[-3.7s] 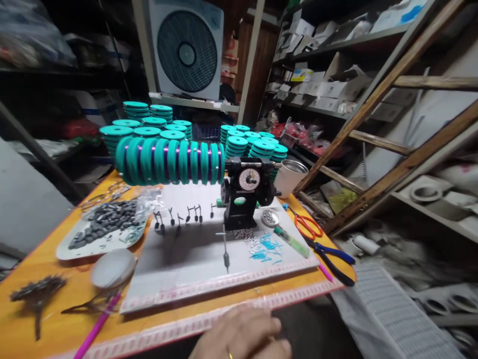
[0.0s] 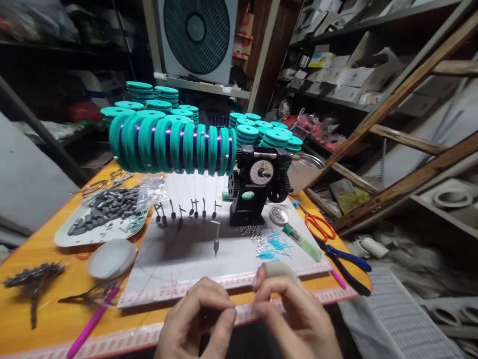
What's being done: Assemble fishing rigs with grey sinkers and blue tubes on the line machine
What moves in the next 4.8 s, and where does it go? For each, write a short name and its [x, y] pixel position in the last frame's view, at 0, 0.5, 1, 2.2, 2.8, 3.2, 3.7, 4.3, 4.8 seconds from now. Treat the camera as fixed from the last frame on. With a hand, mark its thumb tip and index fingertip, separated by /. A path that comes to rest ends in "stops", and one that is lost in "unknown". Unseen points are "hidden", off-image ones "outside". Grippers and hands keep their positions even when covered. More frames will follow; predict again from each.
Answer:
green lighter: [302, 242] [303, 230] [295, 346] [301, 235] [306, 251] stops
fishing line with grey sinker: [217, 245] [206, 241] [197, 236] [210, 241] [225, 246] [218, 242] [214, 232] [217, 242] [229, 250]
right hand: [264, 291]/[258, 302] [313, 244]/[305, 227] [296, 312]/outside [304, 239]/[299, 225] [234, 335]/[232, 329] [237, 341]/[235, 335] [253, 320]/[243, 324] [256, 323]/[242, 318] [239, 333]/[241, 328]

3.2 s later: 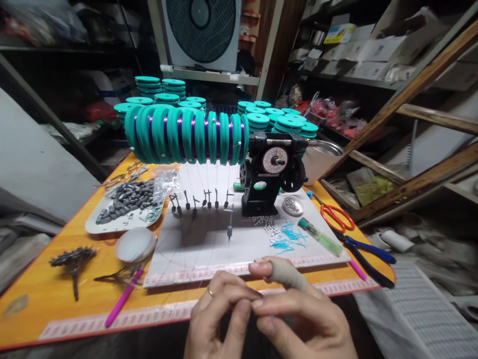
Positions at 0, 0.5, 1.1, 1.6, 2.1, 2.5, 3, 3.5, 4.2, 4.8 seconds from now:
fishing line with grey sinker: [229, 231] [226, 223] [228, 236] [238, 244] [229, 240] [229, 240] [229, 241] [228, 242] [228, 241] [225, 230]
left hand: [250, 299]/[263, 307] [233, 295]/[240, 301] [245, 306]/[255, 308] [250, 309]/[250, 316] [247, 308]/[258, 314] [243, 306]/[255, 320] [244, 312]/[256, 330] [243, 312]/[256, 326] [242, 313]/[252, 327] [244, 315]/[251, 295]
right hand: [254, 319]/[252, 313] [268, 301]/[259, 304] [271, 304]/[257, 300] [255, 312]/[258, 308] [263, 307]/[262, 308] [259, 307]/[260, 311] [257, 308]/[258, 312] [257, 310]/[258, 316] [255, 315]/[255, 313] [257, 306]/[256, 311]

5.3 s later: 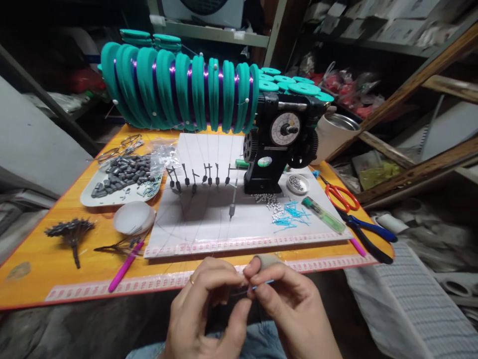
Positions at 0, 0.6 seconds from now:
right hand: [252, 288]/[253, 286] [250, 295]/[255, 296]

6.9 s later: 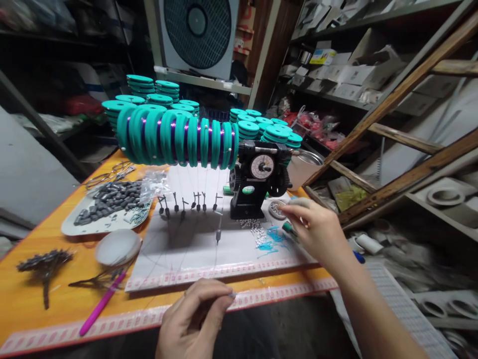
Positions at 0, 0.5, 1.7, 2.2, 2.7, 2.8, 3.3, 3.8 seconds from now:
fishing line with grey sinker: hidden [219, 241] [197, 228] [197, 237] [202, 238] [199, 239] [185, 239] [187, 238]
right hand: [282, 213]/[275, 215] [253, 307]/[264, 300] [255, 282]/[247, 286] [263, 254]/[253, 243] [198, 110]/[214, 146] [223, 95]/[229, 156] [222, 289]/[209, 269] [247, 292]/[241, 265]

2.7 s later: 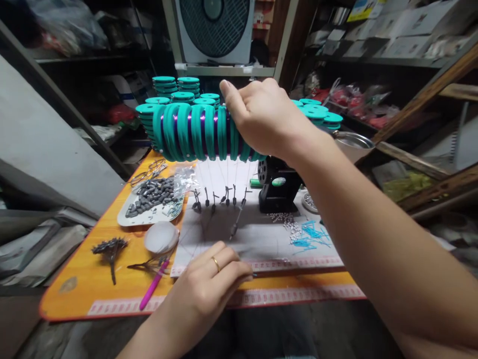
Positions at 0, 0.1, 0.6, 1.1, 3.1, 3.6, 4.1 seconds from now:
fishing line with grey sinker: [234, 229] [231, 230] [218, 230] [218, 229] [257, 245] [253, 247] [248, 245]
small blue tube: hidden hidden hidden hidden [267, 320] [273, 338] [265, 323]
left hand: [243, 273]/[251, 281] [237, 269]/[247, 279] [223, 274]/[228, 272] [217, 272]/[230, 267] [240, 305]/[259, 316] [273, 330]/[260, 325] [250, 329]/[249, 334]
right hand: [223, 96]/[241, 133] [255, 69]/[260, 143] [257, 280]/[242, 260] [283, 285]/[275, 258] unknown

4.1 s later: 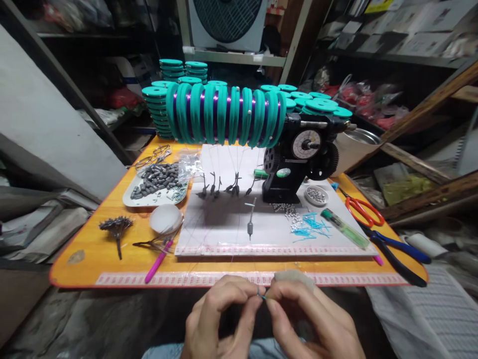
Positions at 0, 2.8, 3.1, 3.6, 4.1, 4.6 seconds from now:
fishing line with grey sinker: [250, 228] [259, 231] [258, 228] [265, 232] stops
small blue tube: [264, 297] hidden [257, 286] [274, 306] [282, 306] [290, 306]
purple thread: hidden [284, 196] [278, 212] [280, 236] [307, 210] [287, 234]

